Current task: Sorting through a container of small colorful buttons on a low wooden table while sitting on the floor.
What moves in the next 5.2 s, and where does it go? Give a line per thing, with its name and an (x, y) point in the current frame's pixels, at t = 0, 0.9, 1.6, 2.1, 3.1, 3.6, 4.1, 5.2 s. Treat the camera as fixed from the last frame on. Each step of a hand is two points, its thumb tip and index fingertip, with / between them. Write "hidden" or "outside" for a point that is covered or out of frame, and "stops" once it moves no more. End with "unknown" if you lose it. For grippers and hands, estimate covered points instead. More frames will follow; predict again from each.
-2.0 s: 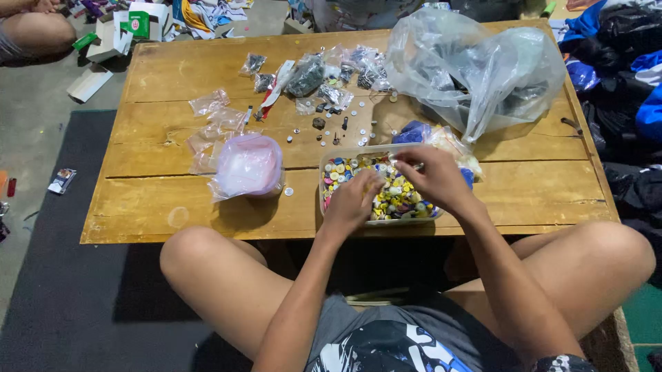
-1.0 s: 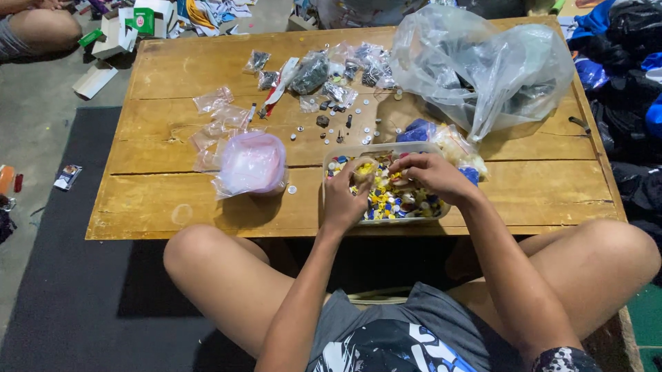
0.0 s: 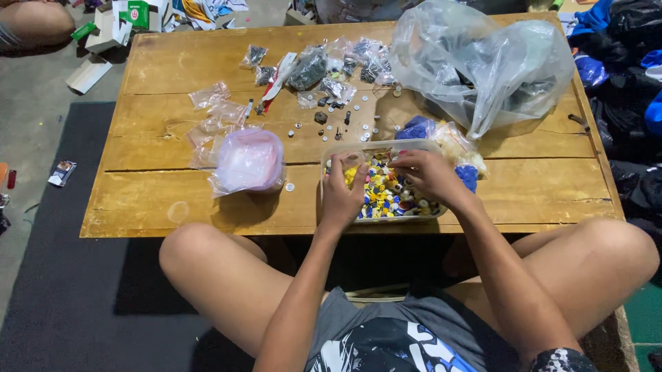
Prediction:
small clear bag of yellow buttons: (354, 172) (374, 180) (350, 170) (351, 170) (372, 177) (365, 174) (358, 173) (375, 182)
left hand: (366, 163)/(356, 155) (388, 188)/(382, 174) (356, 165)/(360, 159) (358, 165)/(362, 158) (382, 176)/(380, 173) (367, 166)/(374, 162) (366, 165)/(367, 160) (384, 189)/(380, 174)
right hand: (397, 170)/(388, 166) (392, 161)/(389, 150) (384, 185)/(375, 175) (408, 171)/(392, 155) (400, 167)/(389, 157) (398, 174)/(388, 167) (383, 207)/(378, 202) (400, 169)/(397, 153)

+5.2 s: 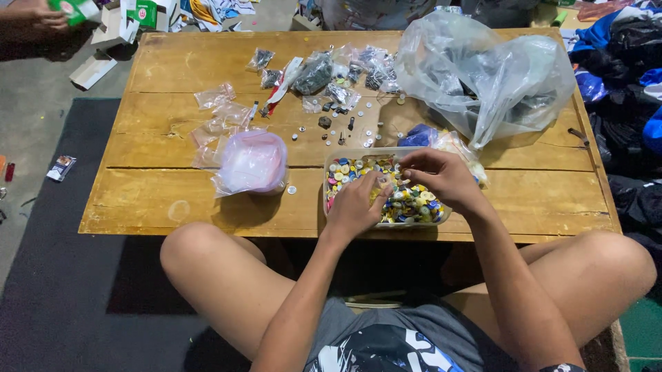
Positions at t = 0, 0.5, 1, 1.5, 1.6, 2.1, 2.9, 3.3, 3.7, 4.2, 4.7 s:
small clear bag of yellow buttons: (378, 187) (376, 186) (368, 179) (377, 185) (378, 186) (359, 176) (359, 176) (361, 176) (364, 176) (370, 181) (380, 189)
left hand: (387, 195)/(383, 179) (385, 193)/(383, 179) (381, 178)/(376, 169) (386, 194)/(385, 178) (386, 194)/(383, 179) (369, 169)/(367, 164) (370, 171)/(368, 164) (371, 171)/(369, 164) (377, 173)/(374, 167) (381, 179)/(376, 171) (383, 201)/(386, 181)
right hand: (403, 175)/(401, 160) (399, 169)/(395, 160) (392, 186)/(392, 182) (395, 176)/(392, 166) (397, 170)/(393, 163) (378, 200)/(372, 189) (404, 171)/(395, 156) (400, 173)/(395, 163) (406, 171)/(399, 155) (399, 170)/(393, 162) (401, 182)/(386, 174)

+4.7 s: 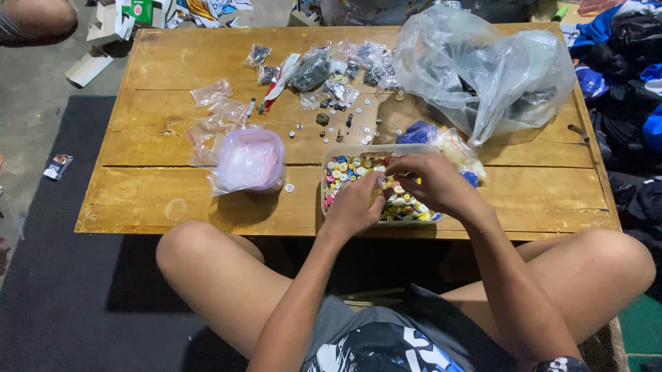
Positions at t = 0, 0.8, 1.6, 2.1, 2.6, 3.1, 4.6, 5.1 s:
small clear bag of yellow buttons: (379, 187) (371, 177) (368, 176) (369, 175) (371, 177) (378, 184) (365, 175) (366, 175)
left hand: (381, 198)/(384, 179) (377, 175)/(376, 170) (375, 177)/(374, 169) (377, 177)/(374, 168) (378, 178)/(374, 170) (380, 194)/(380, 174) (376, 174)/(373, 166) (374, 173)/(373, 166)
right hand: (399, 180)/(384, 172) (403, 187)/(395, 171) (407, 172)/(394, 161) (389, 187)/(384, 181) (408, 167)/(396, 158) (393, 175)/(386, 163) (413, 176)/(402, 169) (395, 183)/(388, 173)

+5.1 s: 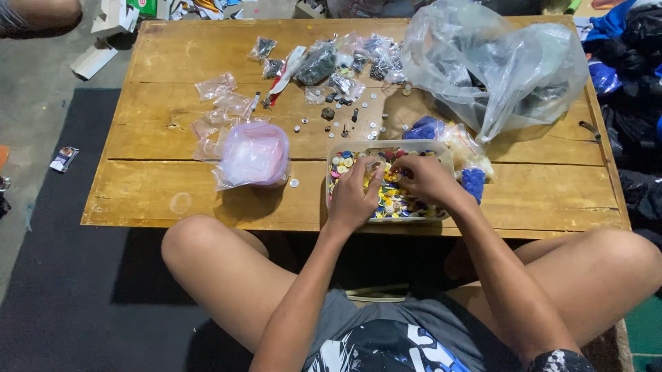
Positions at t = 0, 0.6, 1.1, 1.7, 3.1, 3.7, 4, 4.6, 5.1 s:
right hand: (400, 179)/(393, 168) (412, 159)/(402, 149) (412, 160)/(404, 149) (411, 157)/(403, 150) (401, 177)/(398, 172) (408, 166)/(401, 168) (409, 164)/(406, 176) (387, 194)/(379, 190) (403, 174)/(395, 170)

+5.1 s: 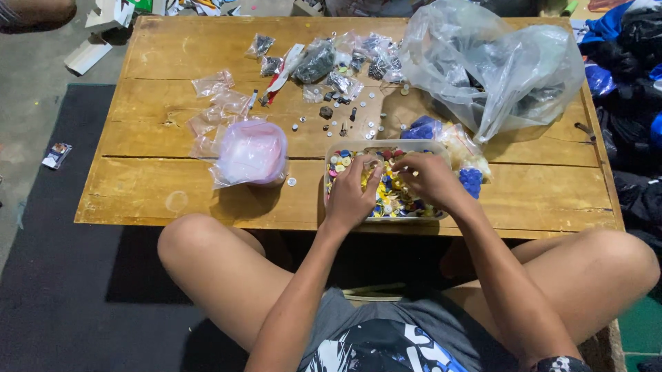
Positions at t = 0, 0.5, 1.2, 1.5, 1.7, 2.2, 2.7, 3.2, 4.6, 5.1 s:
small clear bag of yellow buttons: (370, 169) (370, 169) (372, 170) (373, 172) (379, 179) (382, 184) (357, 172) (348, 171) stops
left hand: (381, 169)/(378, 161) (381, 169)/(377, 161) (381, 170)/(378, 162) (382, 172)/(378, 164) (387, 178)/(385, 168) (386, 189)/(390, 172) (369, 162)/(364, 158) (356, 162)/(354, 155) stops
right hand: (401, 174)/(394, 170) (382, 192)/(379, 184) (404, 172)/(396, 165) (403, 166)/(399, 160) (406, 160)/(400, 157) (398, 174)/(392, 163) (389, 177)/(379, 166) (396, 187)/(395, 182) (407, 173)/(392, 162) (398, 173)/(391, 164)

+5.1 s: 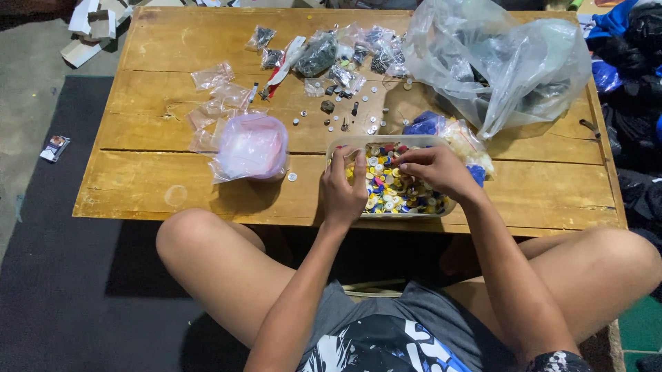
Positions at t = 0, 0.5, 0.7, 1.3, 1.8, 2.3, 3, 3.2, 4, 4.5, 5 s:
small clear bag of yellow buttons: (350, 166) (350, 167) (351, 168) (351, 168) (379, 175) (387, 184) (367, 168) (364, 162) (366, 166) (359, 168) (382, 180)
left hand: (360, 158)/(358, 151) (360, 158)/(360, 150) (361, 159)/(359, 151) (362, 158)/(360, 151) (389, 179)/(385, 166) (394, 197)/(388, 177) (379, 179)/(367, 151) (375, 169)/(361, 139) (378, 168)/(368, 151) (374, 161)/(364, 153) (394, 189)/(386, 171)
right hand: (399, 168)/(393, 160) (403, 168)/(396, 155) (399, 171)/(395, 163) (403, 169)/(402, 157) (423, 163)/(404, 146) (403, 178)/(387, 168) (397, 204)/(396, 166) (387, 199)/(378, 173) (390, 187)/(384, 183) (387, 180)/(380, 174) (401, 167)/(394, 152)

